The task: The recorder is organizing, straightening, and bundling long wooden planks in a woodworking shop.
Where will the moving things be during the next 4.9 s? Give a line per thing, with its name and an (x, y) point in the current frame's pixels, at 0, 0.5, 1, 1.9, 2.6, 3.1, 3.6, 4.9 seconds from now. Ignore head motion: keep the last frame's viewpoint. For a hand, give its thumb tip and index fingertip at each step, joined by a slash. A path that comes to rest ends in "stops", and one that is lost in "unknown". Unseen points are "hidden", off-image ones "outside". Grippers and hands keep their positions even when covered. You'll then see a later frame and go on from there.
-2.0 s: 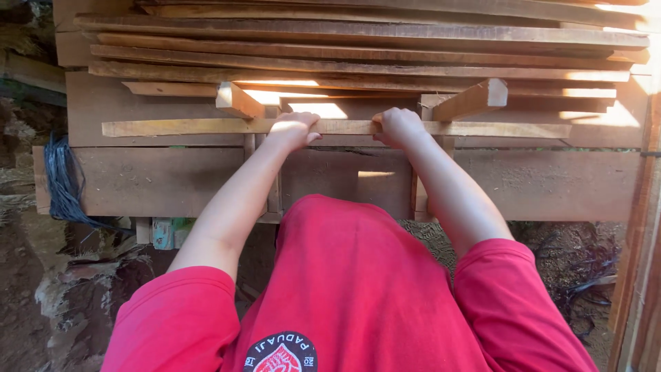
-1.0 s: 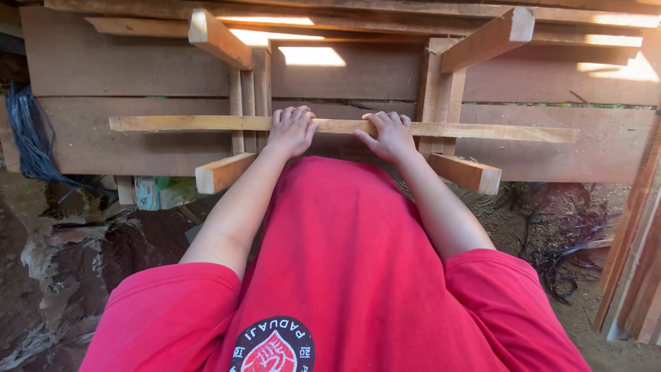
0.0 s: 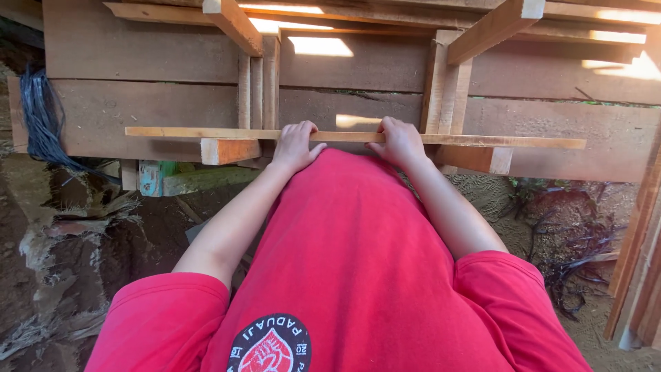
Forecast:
wooden plank with dark edge: hidden hidden hidden hidden hidden outside outside (367, 44)
left hand: (320, 147)/(314, 133) (318, 145)/(318, 126) (323, 149)/(320, 135) (322, 144)/(319, 135) (329, 124)/(322, 125) outside outside (340, 52)/(337, 34)
right hand: (370, 148)/(382, 134) (367, 149)/(375, 128) (362, 148)/(376, 136) (361, 145)/(372, 136) (365, 111)/(374, 106) outside outside (384, 57)/(386, 35)

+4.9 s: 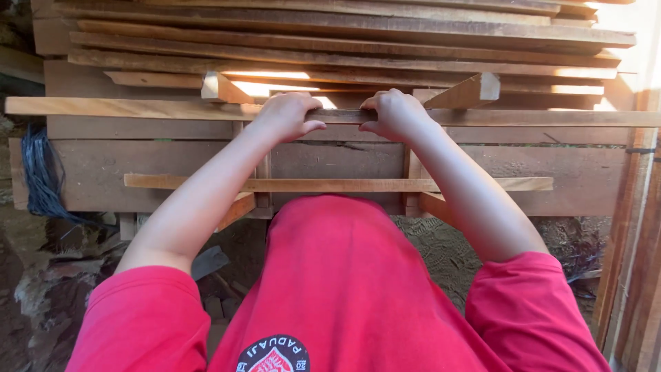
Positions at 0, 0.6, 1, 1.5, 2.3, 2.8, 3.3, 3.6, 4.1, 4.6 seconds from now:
wooden plank with dark edge: (346, 116) (347, 132) (347, 161) (347, 177) (349, 178) (353, 173) stops
left hand: (322, 125)/(318, 109) (318, 140)/(319, 123) (334, 189)/(319, 151) (326, 200)/(317, 170) (329, 197)/(318, 177) (328, 118)/(323, 110) (311, 30)/(296, 4) (309, 6)/(296, 10) (311, 7)/(295, 3) outside
right hand: (362, 128)/(363, 109) (353, 140)/(353, 123) (342, 164)/(351, 155) (339, 194)/(349, 173) (341, 189)/(351, 176) (356, 95)/(361, 90) (368, 29)/(386, 4) (373, 5)/(383, 11) (375, 1)/outside outside

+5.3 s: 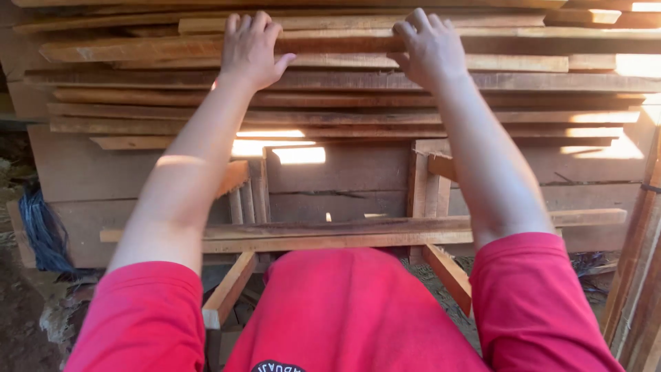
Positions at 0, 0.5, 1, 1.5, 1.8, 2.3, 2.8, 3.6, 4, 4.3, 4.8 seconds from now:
orange-brown wooden plank: (346, 41) (345, 126) (339, 198) (340, 202) (339, 202) (334, 193) (333, 229) (334, 236) (334, 230) (333, 237) (334, 241)
left hand: (291, 57)/(277, 28) (304, 143)/(292, 118) (306, 217)/(299, 191) (308, 221)/(304, 196) (312, 215)/(310, 193) (312, 204)/(310, 188) (310, 230)/(310, 220) (309, 246)/(303, 222) (310, 224)/(305, 213) (307, 239)/(304, 227) (313, 256)/(302, 227)
right hand: (393, 54)/(397, 27) (387, 142)/(402, 106) (381, 216)/(386, 188) (385, 222)/(383, 193) (379, 218)/(377, 194) (353, 203)/(360, 192) (339, 231)/(343, 223) (348, 248)/(353, 229) (351, 240)/(354, 231) (346, 247)/(354, 231) (344, 250)/(350, 234)

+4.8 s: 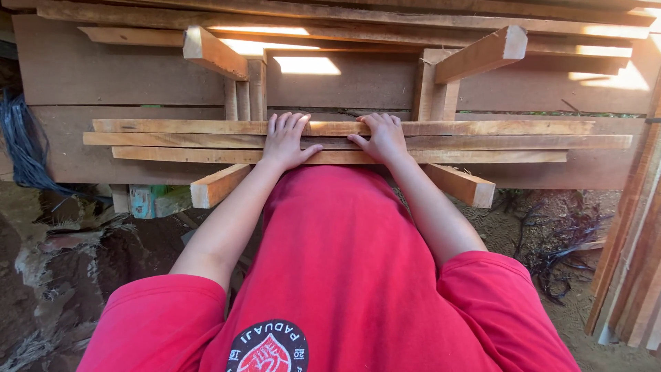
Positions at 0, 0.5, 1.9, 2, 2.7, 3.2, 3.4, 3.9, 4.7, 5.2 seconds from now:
wooden plank with dark edge: (353, 143) (353, 143) (345, 144) (342, 134) (348, 93) stops
left hand: (318, 147)/(308, 115) (324, 152)/(306, 112) (314, 149)/(306, 138) (314, 141)/(304, 127) (313, 98)/(305, 85) (329, 143)/(319, 119) (327, 162)/(318, 124) (320, 160)/(323, 153) (319, 162)/(320, 156) (318, 165)/(312, 128)
right hand: (351, 137)/(359, 121) (357, 129)/(363, 116) (354, 155)/(361, 135) (359, 145)/(363, 125) (355, 102)/(361, 84) (355, 133)/(359, 125) (355, 139)/(357, 127) (360, 136)/(366, 121) (340, 147)/(350, 138) (334, 146)/(351, 138)

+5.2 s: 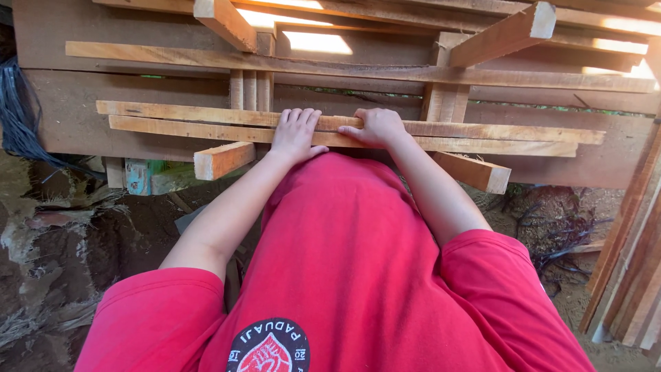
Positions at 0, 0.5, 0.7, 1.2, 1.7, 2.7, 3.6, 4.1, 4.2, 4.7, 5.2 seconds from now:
wooden plank with dark edge: (357, 70) (357, 70) (362, 70) (356, 107) (360, 111) (353, 110) (358, 109) (358, 109) (359, 109) (358, 110) (362, 114)
left hand: (322, 151)/(318, 112) (322, 149)/(318, 113) (325, 148)/(319, 109) (319, 146)/(325, 107) (319, 148)/(327, 113) (319, 149)/(325, 96) (325, 149)/(325, 95) (330, 147)/(326, 95) (330, 147)/(326, 95) (330, 148)/(326, 96) (334, 102)/(324, 94)
right hand: (340, 131)/(357, 124) (344, 119)/(357, 115) (358, 76)/(368, 67) (342, 107)/(351, 104) (344, 113)/(359, 112) (340, 121)/(361, 106) (340, 121)/(359, 105) (340, 122)/(359, 105) (340, 121)/(359, 105) (342, 121)/(359, 107) (347, 91)/(360, 91)

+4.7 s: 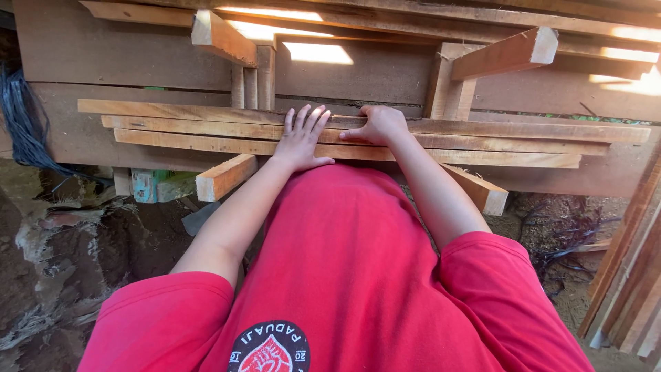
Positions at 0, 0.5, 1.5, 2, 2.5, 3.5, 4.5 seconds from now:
long pale wooden plank: hidden hidden hidden outside outside outside (349, 67)
left hand: (331, 163)/(327, 113) (335, 118)/(325, 110) outside unknown
right hand: (343, 139)/(360, 123) (347, 108)/(361, 108) outside unknown

